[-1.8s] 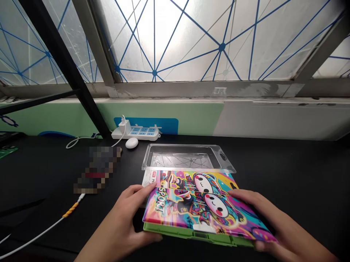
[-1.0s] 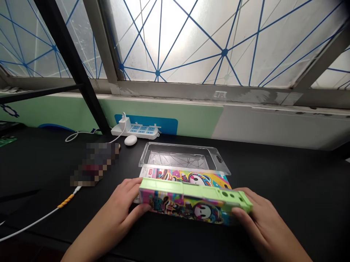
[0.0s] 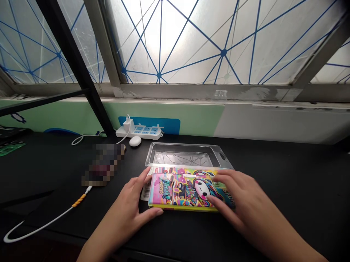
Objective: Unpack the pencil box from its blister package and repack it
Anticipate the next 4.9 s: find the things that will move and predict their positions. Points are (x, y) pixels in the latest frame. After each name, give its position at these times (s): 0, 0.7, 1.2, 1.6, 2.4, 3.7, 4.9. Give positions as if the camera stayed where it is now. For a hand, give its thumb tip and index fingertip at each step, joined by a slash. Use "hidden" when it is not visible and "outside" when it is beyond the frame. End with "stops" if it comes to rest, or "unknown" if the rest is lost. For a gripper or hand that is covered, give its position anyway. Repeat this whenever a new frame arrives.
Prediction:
colorful cartoon pencil box: (190, 191) (187, 190) (189, 194) (195, 193) (193, 190) (184, 155) (186, 154)
left hand: (155, 204)/(150, 168) (154, 202)/(147, 165) (149, 194)/(154, 177) (150, 195)/(152, 174) (150, 201)/(149, 170) (169, 163)/(169, 157) (169, 158)/(169, 143)
right hand: (211, 196)/(212, 183) (187, 174)/(190, 177) (208, 244)/(207, 239) (238, 244)/(230, 179) (230, 209)/(228, 175) (209, 161)/(202, 151) (203, 192)/(192, 180)

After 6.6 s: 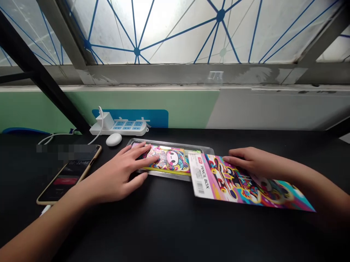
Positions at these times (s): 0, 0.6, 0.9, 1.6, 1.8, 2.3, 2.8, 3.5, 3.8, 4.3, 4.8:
colorful cartoon pencil box: (170, 160) (172, 161) (173, 165) (173, 164) (171, 165) (173, 172) (177, 173) hidden hidden hidden hidden
printed cardboard backing card: (243, 182) (246, 174) (250, 173) (250, 170) (242, 172) (234, 180) (250, 178) (189, 176) (189, 175) (194, 175) (192, 177)
clear plastic blister tray: (172, 162) (176, 163) (177, 166) (177, 166) (174, 166) (175, 173) (178, 174) (130, 175) hidden hidden hidden
left hand: (148, 172)/(160, 156) (161, 175)/(163, 151) (159, 175)/(162, 154) (159, 184)/(162, 155) (160, 180)/(163, 155) (167, 191)/(170, 163) (131, 152)/(149, 137) (123, 156)/(144, 136) (123, 146)/(139, 134) (148, 153)/(147, 141) (144, 148)/(147, 155)
right hand: (222, 159)/(235, 167) (220, 151)/(225, 159) (223, 148)/(236, 158) (226, 142)/(240, 153) (220, 143)/(234, 155) (208, 151)/(222, 162) (228, 163)/(230, 163) (168, 164)/(173, 152) (162, 161)/(166, 145) (205, 152)/(206, 156) (203, 153)/(205, 160)

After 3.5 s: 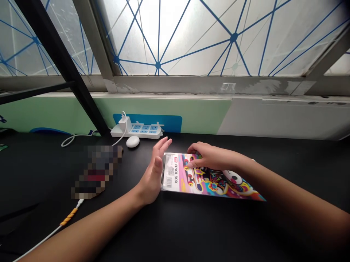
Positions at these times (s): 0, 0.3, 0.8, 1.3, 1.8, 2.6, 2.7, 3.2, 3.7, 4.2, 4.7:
colorful cartoon pencil box: hidden hidden hidden hidden hidden (204, 151) (202, 152) (198, 168) (194, 166) (193, 166) (196, 164)
printed cardboard backing card: (209, 177) (209, 176) (211, 177) (209, 178) (209, 180) (206, 166) (204, 165) (198, 176) (198, 184) (197, 183) (198, 180)
clear plastic blister tray: (164, 171) hidden hidden hidden hidden (204, 149) (202, 149) (197, 166) (196, 167) (195, 167) (198, 164)
left hand: (157, 155)/(168, 139) (153, 147)/(162, 137) (168, 155)/(165, 144) (164, 150)/(165, 157) (161, 153)/(163, 160) (157, 144)/(160, 151) (155, 143)/(159, 149) (152, 144)/(152, 160) (177, 172)/(177, 157) (174, 178)/(174, 154) (168, 171)/(181, 155)
right hand: (186, 166)/(188, 155) (181, 162)/(182, 148) (221, 156)/(221, 160) (219, 157)/(220, 163) (218, 158)/(222, 166) (230, 161)/(242, 161) (231, 163)/(241, 164) (235, 180)/(237, 185) (225, 182)/(219, 183) (218, 183)/(218, 179) (222, 183)/(217, 146)

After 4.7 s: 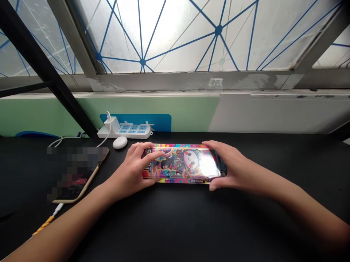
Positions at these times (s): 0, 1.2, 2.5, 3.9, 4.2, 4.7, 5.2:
colorful cartoon pencil box: (182, 163) hidden hidden (155, 167) (155, 167) (159, 164) (154, 157)
printed cardboard backing card: (183, 180) (191, 162) (195, 166) (212, 165) (213, 164) (220, 163) (220, 159)
clear plastic blister tray: (184, 163) hidden hidden (150, 170) (151, 171) (156, 167) (155, 158)
left hand: (153, 172)/(165, 155) (159, 176)/(160, 177) (146, 161)/(147, 150) (154, 156)/(151, 149) (156, 156)/(153, 150) (155, 153)/(150, 145) (133, 147)/(131, 143)
right hand: (208, 182)/(203, 144) (203, 176)/(194, 163) (186, 188)/(174, 167) (189, 186)/(180, 163) (174, 190)/(161, 175) (180, 186)/(169, 175) (196, 170)/(181, 169)

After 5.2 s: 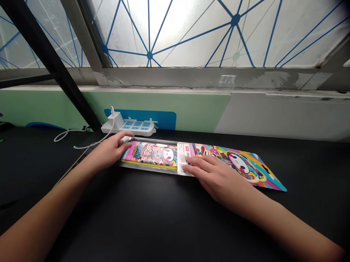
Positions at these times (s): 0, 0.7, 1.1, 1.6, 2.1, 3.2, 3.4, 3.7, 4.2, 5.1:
colorful cartoon pencil box: (156, 155) (160, 155) (161, 156) (165, 156) (176, 154) (182, 154) stops
printed cardboard backing card: (227, 164) (226, 164) (236, 166) (263, 161) (212, 237) (193, 191) (193, 190) (194, 188) (193, 194) (174, 206)
clear plastic blister tray: (157, 156) (161, 156) (162, 157) (170, 156) (180, 156) (188, 155) (188, 154) (187, 154) (186, 156) (178, 157)
left hand: (135, 144)/(134, 139) (165, 175)/(172, 157) (157, 167)/(168, 155) (158, 167)/(168, 155) (158, 158)/(168, 153) (154, 167)/(162, 150) (156, 167)/(163, 150) (156, 167)/(163, 150) (157, 166)/(162, 150) (154, 159)/(162, 149)
right hand: (200, 173)/(184, 171) (196, 173)/(176, 165) (211, 173)/(185, 165) (253, 169)/(230, 150) (159, 241)/(151, 224) (153, 209)/(149, 185) (154, 211)/(149, 186) (163, 219)/(157, 194) (161, 210)/(157, 194) (166, 197)/(158, 198)

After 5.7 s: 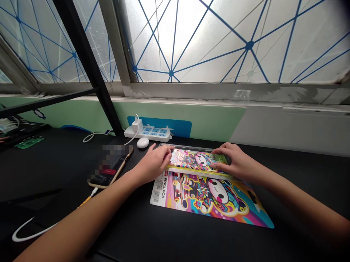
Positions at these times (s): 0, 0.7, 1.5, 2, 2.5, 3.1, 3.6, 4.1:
colorful cartoon pencil box: (194, 160) (196, 160) (196, 158) (194, 156) (208, 163) (208, 203) (212, 219) (211, 219)
left hand: (170, 155)/(169, 160) (169, 158)/(168, 159) (171, 151)/(174, 154) (169, 149)/(166, 140) (178, 176)/(178, 146) (174, 226)/(176, 184) (173, 230)/(169, 174) (174, 236)/(161, 169)
right hand: (210, 163)/(211, 156) (209, 166)/(212, 156) (211, 168)/(218, 153) (214, 164)/(211, 147) (241, 180)/(246, 176) (251, 230)/(241, 195) (251, 214)/(243, 201) (253, 192)/(251, 194)

